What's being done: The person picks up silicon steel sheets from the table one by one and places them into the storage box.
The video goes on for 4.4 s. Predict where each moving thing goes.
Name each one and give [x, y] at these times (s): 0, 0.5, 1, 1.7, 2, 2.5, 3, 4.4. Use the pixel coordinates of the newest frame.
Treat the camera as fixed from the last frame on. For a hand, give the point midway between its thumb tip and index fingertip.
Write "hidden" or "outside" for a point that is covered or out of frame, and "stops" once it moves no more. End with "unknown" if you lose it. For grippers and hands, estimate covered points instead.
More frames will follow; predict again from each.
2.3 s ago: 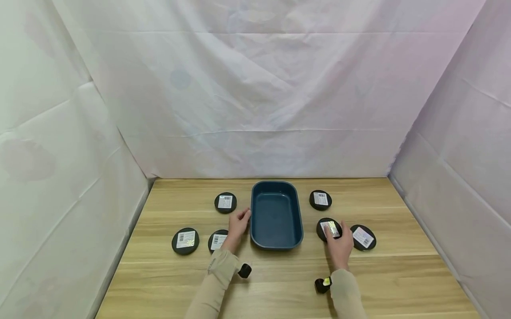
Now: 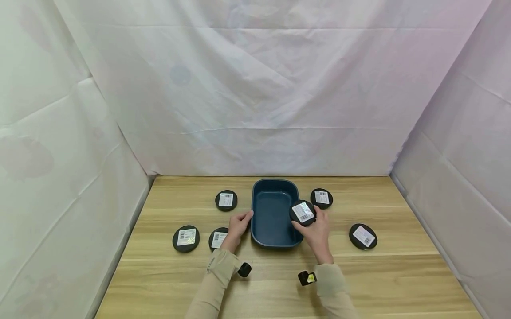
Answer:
black disc with white label: [303, 213] [287, 214] [284, 218] [279, 224] [277, 227] [278, 229] stops
right hand: [305, 215] [288, 217] [286, 220] [281, 226] [279, 229] [279, 235] [280, 237] [303, 212]

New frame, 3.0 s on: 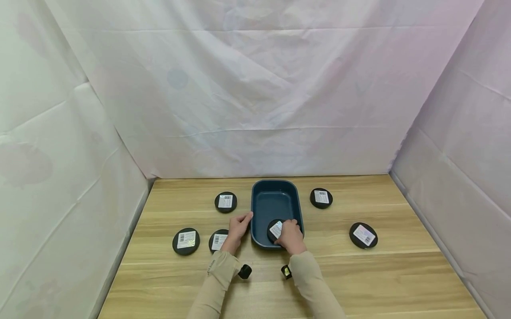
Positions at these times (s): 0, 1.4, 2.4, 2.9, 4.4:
right hand: [280, 238] [303, 212] [354, 229] [368, 240] [366, 242]

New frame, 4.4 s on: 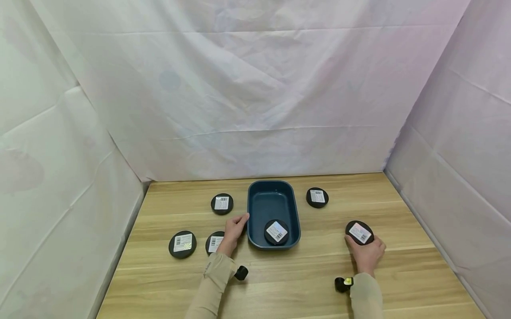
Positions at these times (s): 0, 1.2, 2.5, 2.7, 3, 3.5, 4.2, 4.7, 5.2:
black disc with white label: [359, 233] [357, 220] [322, 210] [319, 210] [313, 209] [300, 207] [288, 206] [285, 206] [283, 209]
right hand: [362, 240] [359, 225] [324, 215] [321, 214] [315, 213] [303, 211] [290, 210] [286, 209] [284, 214]

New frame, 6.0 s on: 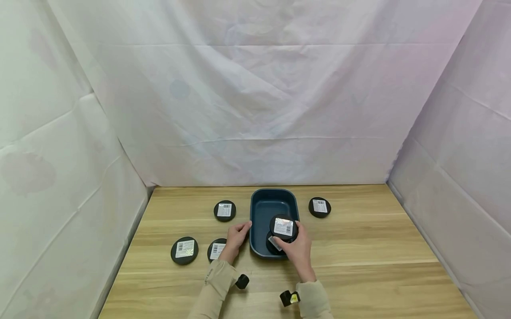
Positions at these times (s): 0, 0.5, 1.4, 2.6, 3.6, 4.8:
black disc with white label: [283, 227] [280, 231] [278, 236] stops
right hand: [285, 231] [282, 235] [279, 241] [287, 228] [322, 231] [326, 224]

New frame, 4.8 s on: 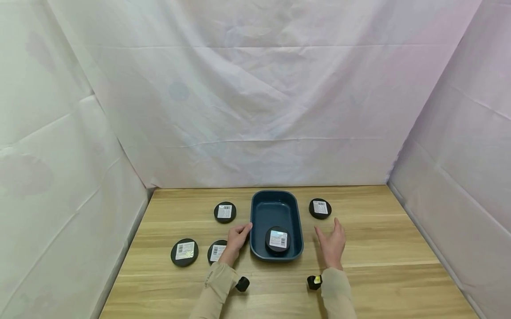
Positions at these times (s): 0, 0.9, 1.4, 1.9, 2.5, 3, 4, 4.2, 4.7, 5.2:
black disc with white label: [320, 208] [320, 208] [320, 208] [320, 208] [320, 208] [320, 209] [331, 211] [330, 211] [330, 209] [325, 211]
right hand: [327, 225] [328, 220] [326, 218] [323, 213] [323, 213] [324, 214] [334, 216] [335, 216] [334, 215] [329, 217]

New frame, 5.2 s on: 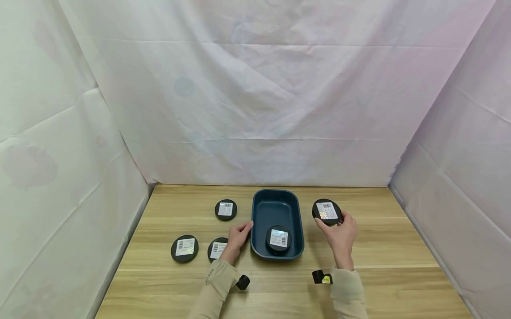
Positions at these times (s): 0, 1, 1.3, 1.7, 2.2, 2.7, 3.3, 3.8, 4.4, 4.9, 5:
black disc with white label: [327, 212] [295, 213] [287, 214] [284, 214] [283, 218] [281, 225] [279, 231] stops
right hand: [330, 217] [298, 219] [290, 219] [288, 219] [286, 222] [285, 229] [282, 235] [283, 239] [283, 239] [292, 228] [297, 226]

